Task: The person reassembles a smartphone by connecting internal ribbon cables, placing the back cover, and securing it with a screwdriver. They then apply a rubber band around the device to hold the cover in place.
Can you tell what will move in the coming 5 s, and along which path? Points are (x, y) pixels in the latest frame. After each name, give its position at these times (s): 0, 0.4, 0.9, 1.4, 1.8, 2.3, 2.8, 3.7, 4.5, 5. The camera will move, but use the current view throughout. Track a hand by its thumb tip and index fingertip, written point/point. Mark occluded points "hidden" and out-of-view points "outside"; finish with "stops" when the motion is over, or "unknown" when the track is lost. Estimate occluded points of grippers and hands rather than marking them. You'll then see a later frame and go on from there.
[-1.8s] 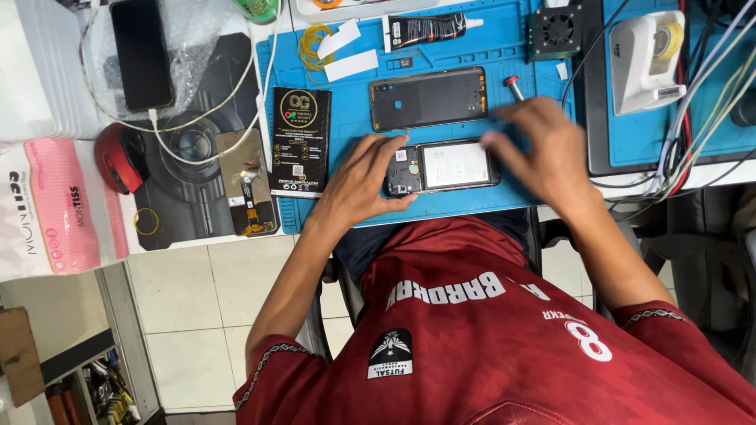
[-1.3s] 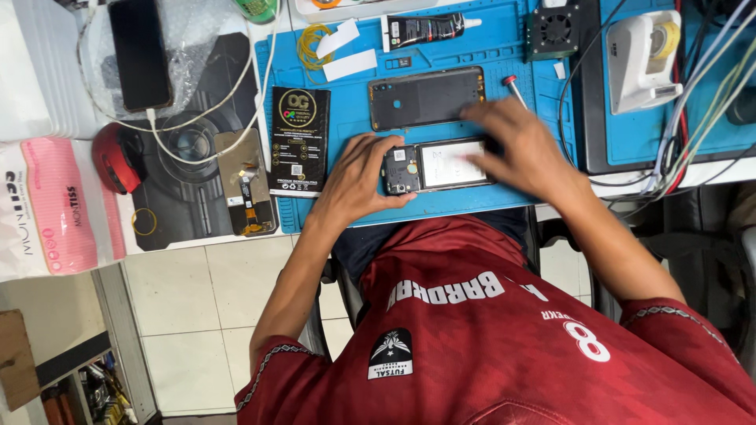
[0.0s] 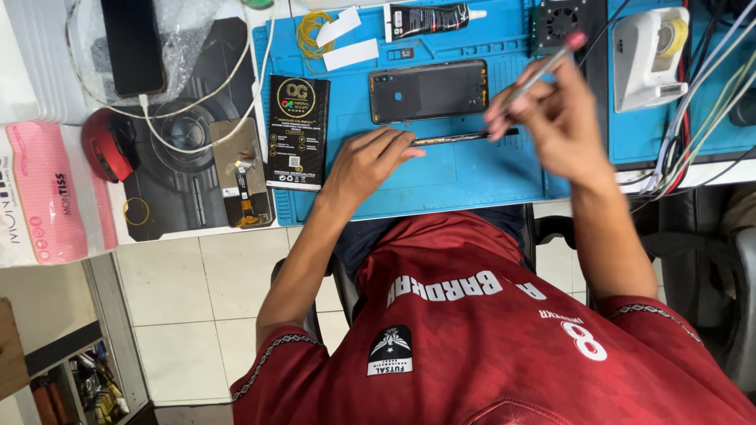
red-capped precision screwdriver: (532, 79) (483, 102) (479, 102) (481, 102) (482, 106) stops
right hand: (513, 102)/(521, 82) (470, 117)/(475, 101) (473, 115)/(476, 101) (474, 113)/(477, 101) (473, 117)/(478, 105) stops

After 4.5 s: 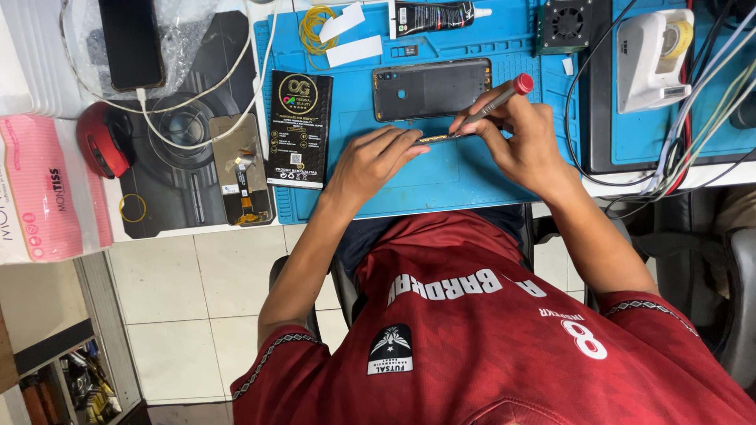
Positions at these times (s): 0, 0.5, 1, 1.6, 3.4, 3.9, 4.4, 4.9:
opened smartphone with exposed battery: (449, 137) (449, 137) (449, 137) (459, 139) (450, 162) (473, 186) (479, 122) (476, 125)
red-capped precision screwdriver: (489, 107) (490, 108) (489, 108) (524, 91) hidden (518, 60) stops
left hand: (425, 153)/(415, 134) (425, 153)/(416, 134) (425, 153)/(416, 134) (413, 158)/(415, 140) (409, 195)/(405, 131) (468, 220)/(437, 144) (430, 107)/(476, 47) (422, 64)/(494, 28)
right hand: (472, 119)/(480, 109) (472, 119)/(480, 109) (474, 118)/(481, 109) (525, 105)/(535, 94) (487, 59)/(490, 53) unknown

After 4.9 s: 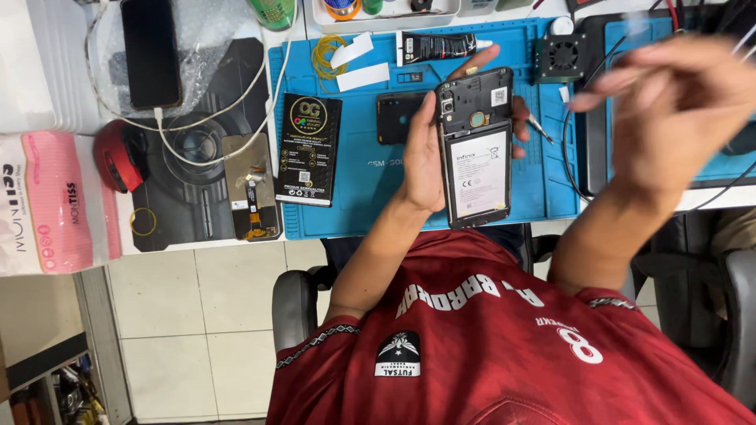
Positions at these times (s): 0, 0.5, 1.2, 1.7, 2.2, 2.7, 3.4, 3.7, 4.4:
thin white swab stick: (626, 71) (457, 110) (459, 111) (464, 105) (459, 110) stops
left hand: (426, 92)/(492, 61) (421, 95)/(477, 73) (425, 93)/(478, 73) (429, 94)/(481, 70) (437, 112)/(477, 78) (437, 114)/(463, 104) (438, 120)/(466, 102) (441, 118)/(467, 99) (445, 119)/(466, 103)
right hand: (628, 84)/(637, 50) (469, 108)/(478, 101) (467, 108)/(474, 103) (481, 102)/(487, 94) (469, 108)/(477, 101) (470, 108)/(477, 102) (475, 108)/(482, 98) (472, 111)/(478, 100) (474, 115)/(481, 108)

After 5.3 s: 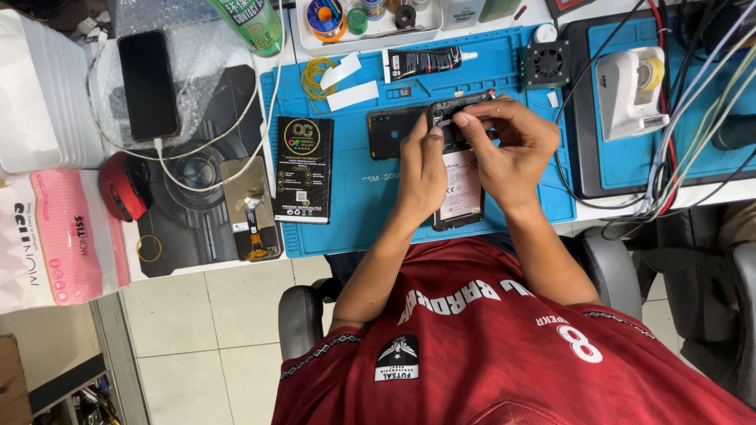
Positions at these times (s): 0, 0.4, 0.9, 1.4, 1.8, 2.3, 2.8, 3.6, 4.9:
thin white swab stick: (449, 122) (450, 121) (455, 121) (455, 123) (469, 120) (462, 121) (470, 123) (465, 123) (462, 121)
left hand: (434, 128)/(453, 104) (438, 128)/(454, 108) (441, 125)/(460, 107) (444, 128)/(461, 108) (447, 127)/(463, 111) (450, 129)/(465, 114) (453, 128)/(468, 113) (456, 129)/(468, 114) (450, 124)/(468, 107)
right hand: (461, 114)/(470, 109) (460, 114)/(470, 111) (468, 112)/(477, 107) (465, 115)/(477, 112) (482, 111)/(492, 108) (471, 112)/(485, 111) (485, 111)/(496, 112) (476, 110)/(489, 112) (471, 117)/(483, 116)

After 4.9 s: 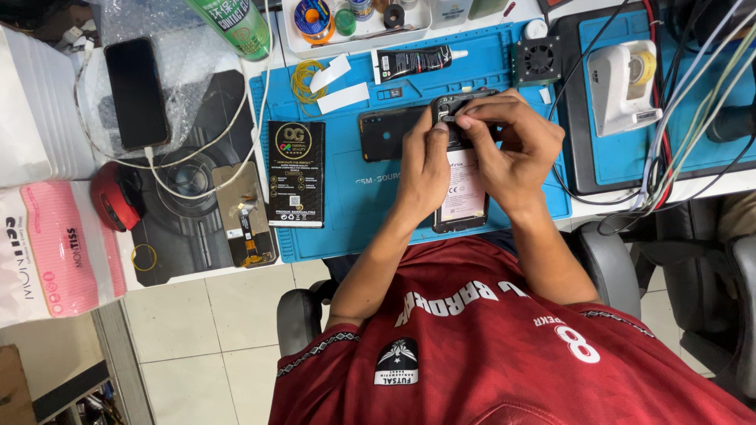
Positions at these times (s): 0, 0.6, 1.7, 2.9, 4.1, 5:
opened smartphone with exposed battery: (462, 162) (463, 160) (464, 158) (462, 158) (464, 158) (445, 166)
thin white swab stick: (452, 119) (457, 115) (465, 112) (458, 115) (485, 109) hidden
left hand: (441, 121)/(459, 103) (445, 120)/(458, 100) (448, 120)/(459, 95) (444, 121)/(454, 91) (442, 120)/(456, 95) (408, 120)/(466, 104)
right hand: (461, 115)/(473, 113) (470, 111)/(479, 106) (480, 107)/(492, 99) (471, 109)/(481, 102) (483, 106)/(492, 99) unknown

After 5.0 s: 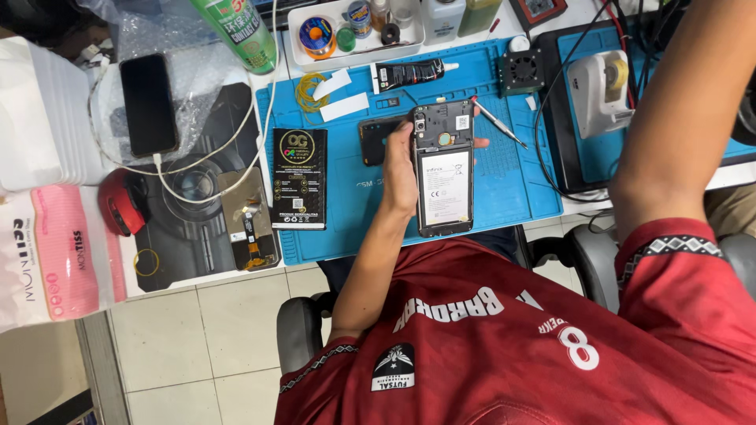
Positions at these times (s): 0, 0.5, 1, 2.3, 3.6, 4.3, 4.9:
opened smartphone with exposed battery: (444, 168) (435, 170) (411, 170) (421, 181) (428, 197) (428, 197) hidden
phone back cover: (380, 139) (380, 139) (380, 139) (380, 139) (420, 125) (424, 180) (425, 188)
left hand: (409, 124)/(463, 109) (398, 124)/(454, 106) (361, 132)/(404, 100) (389, 213)/(362, 168) (371, 149)/(359, 120) (377, 213)/(378, 140) (379, 217)/(392, 157)

